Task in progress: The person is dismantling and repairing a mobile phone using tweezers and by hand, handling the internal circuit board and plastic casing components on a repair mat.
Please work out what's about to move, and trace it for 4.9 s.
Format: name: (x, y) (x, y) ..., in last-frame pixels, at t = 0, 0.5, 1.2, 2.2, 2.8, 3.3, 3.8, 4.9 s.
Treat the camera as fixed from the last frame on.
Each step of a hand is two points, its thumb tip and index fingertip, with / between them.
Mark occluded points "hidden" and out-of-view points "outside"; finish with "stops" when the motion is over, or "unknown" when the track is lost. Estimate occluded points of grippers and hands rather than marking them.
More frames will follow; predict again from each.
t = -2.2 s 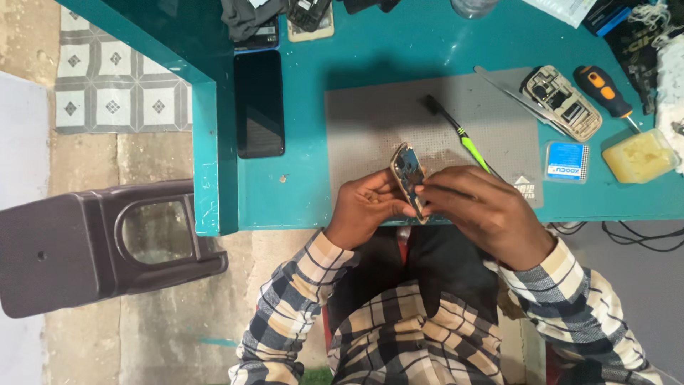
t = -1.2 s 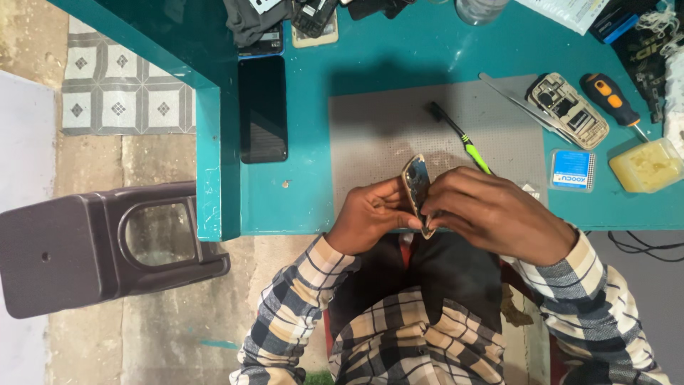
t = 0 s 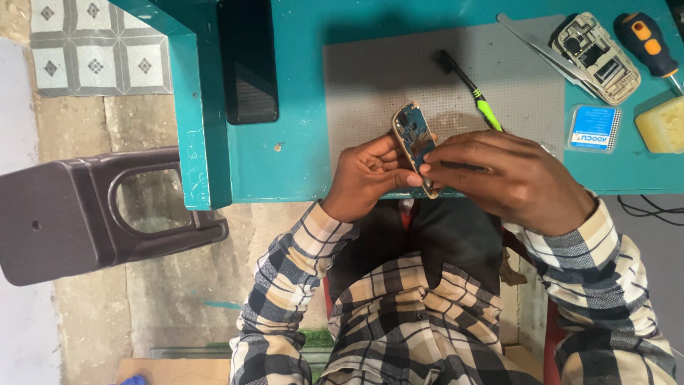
opened phone with blue circuit board: (418, 149) (417, 147) (415, 147) (403, 142) stops
left hand: (419, 179)/(425, 139) (418, 180)/(425, 139) (414, 179)/(420, 154) (407, 169)/(414, 145) stops
right hand: (460, 189)/(430, 170) (454, 188)/(430, 166) (437, 180)/(454, 144) (430, 167)/(438, 141) stops

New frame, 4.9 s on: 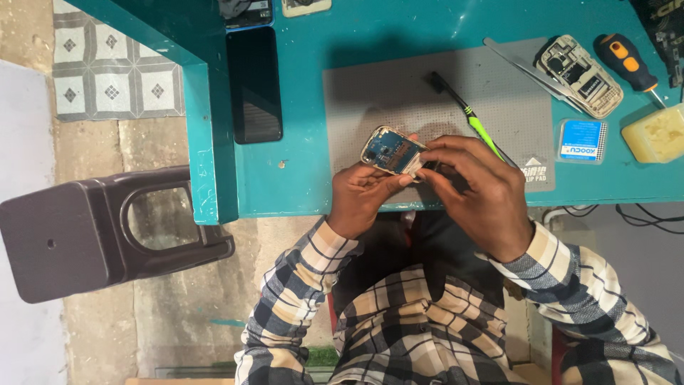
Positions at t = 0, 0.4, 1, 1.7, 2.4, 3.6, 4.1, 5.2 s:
left hand: (404, 182)/(406, 163) (405, 183)/(408, 164) (405, 180)/(405, 167) (403, 179)/(403, 169) (402, 177)/(402, 168) (402, 176)/(405, 157) (401, 173)/(403, 154) (401, 172)/(403, 144)
right hand: (424, 177)/(427, 154) (421, 175)/(427, 153) (423, 178)/(426, 163) (413, 183)/(424, 149) (412, 180)/(417, 148) (420, 178)/(424, 146) (422, 188)/(412, 153) (418, 188)/(428, 149)

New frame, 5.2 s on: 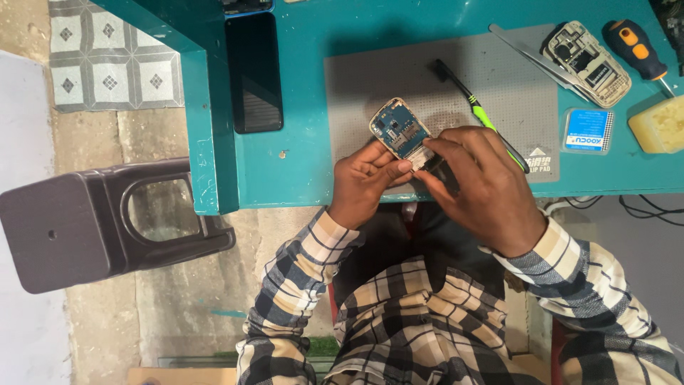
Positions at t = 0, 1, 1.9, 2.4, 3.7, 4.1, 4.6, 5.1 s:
right hand: (422, 179)/(433, 138) (423, 178)/(437, 146) (440, 166)/(435, 150) (449, 158)/(441, 143) (440, 157)/(437, 139) stops

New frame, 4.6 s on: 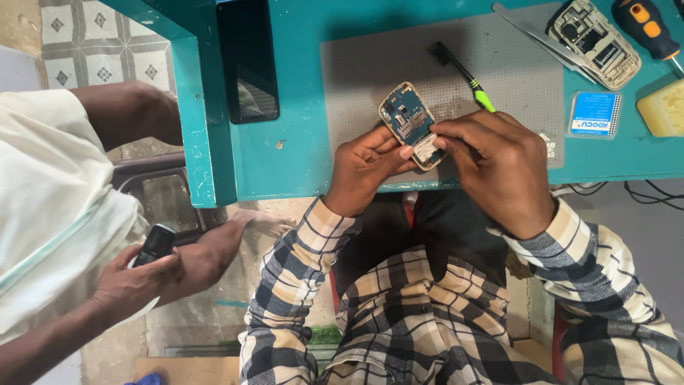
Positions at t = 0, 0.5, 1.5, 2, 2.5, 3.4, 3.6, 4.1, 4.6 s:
right hand: (439, 141)/(437, 123) (440, 140)/(437, 124) (437, 137)/(441, 124) (437, 140)/(444, 130) (437, 144)/(445, 131) (448, 139)/(448, 120) (448, 141)/(445, 125) (462, 123)/(463, 115) (548, 76)/(551, 51)

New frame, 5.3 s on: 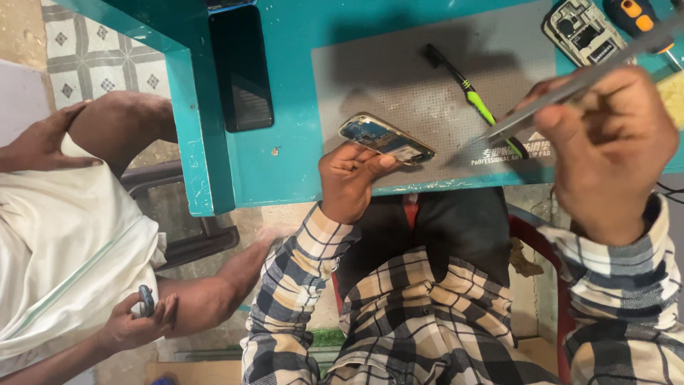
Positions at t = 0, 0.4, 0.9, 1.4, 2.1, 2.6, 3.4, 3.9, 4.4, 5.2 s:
opened phone with blue circuit board: (387, 139) (379, 141) (381, 138) (392, 135) (385, 126) (389, 124) (384, 140) (394, 197) (401, 201) (412, 196)
metal tweezers: (582, 81) (519, 150) (507, 122) (492, 77) (481, 89) (465, 93) (528, 97) (550, 227) (548, 230) (533, 104)
left hand: (387, 159)/(390, 140) (383, 159)/(387, 145) (382, 157)/(385, 140) (391, 159)/(394, 136) (386, 147)/(387, 126) (395, 149)/(393, 122) (388, 160)/(388, 158) (391, 205)/(404, 175) (399, 208)/(409, 180) (416, 198)/(428, 172)
right hand: (540, 107)/(555, 97) (480, 151)/(503, 142) (481, 136)/(507, 119) (480, 92)/(490, 73) (448, 136)/(468, 78) (425, 141)/(430, 126) (463, 129)/(464, 110) (491, 247)/(497, 202) (502, 207)/(473, 201) (475, 168)/(484, 100)

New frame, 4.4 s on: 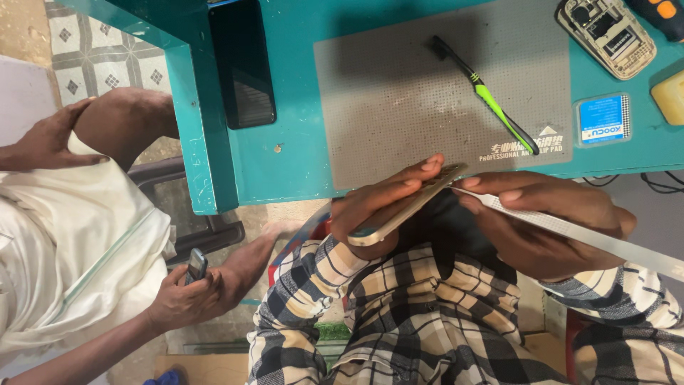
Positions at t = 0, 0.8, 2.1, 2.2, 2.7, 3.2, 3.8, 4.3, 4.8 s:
opened phone with blue circuit board: (408, 204) (420, 197) (418, 161) (419, 161) (418, 166) (411, 159) (404, 181) (409, 200) (410, 211)
metal tweezers: (564, 230) (553, 102) (521, 88) (521, 89) (537, 90) (571, 97) (508, 216) (508, 243) (508, 270)
left hand: (406, 211)/(417, 182) (424, 199)/(437, 173) (426, 181)/(419, 178) (427, 181)/(419, 182) (431, 183)/(424, 178) (420, 175)/(414, 176) (411, 190)/(412, 173) (419, 204)/(422, 179) (416, 217)/(417, 189)
right hand: (515, 204)/(485, 198) (488, 170)/(499, 96) (474, 143)/(474, 99) (474, 143)/(474, 99) (481, 154)/(480, 119) (486, 160)/(503, 134) (446, 199)/(462, 180) (448, 213)/(452, 192) (454, 225)/(450, 201)

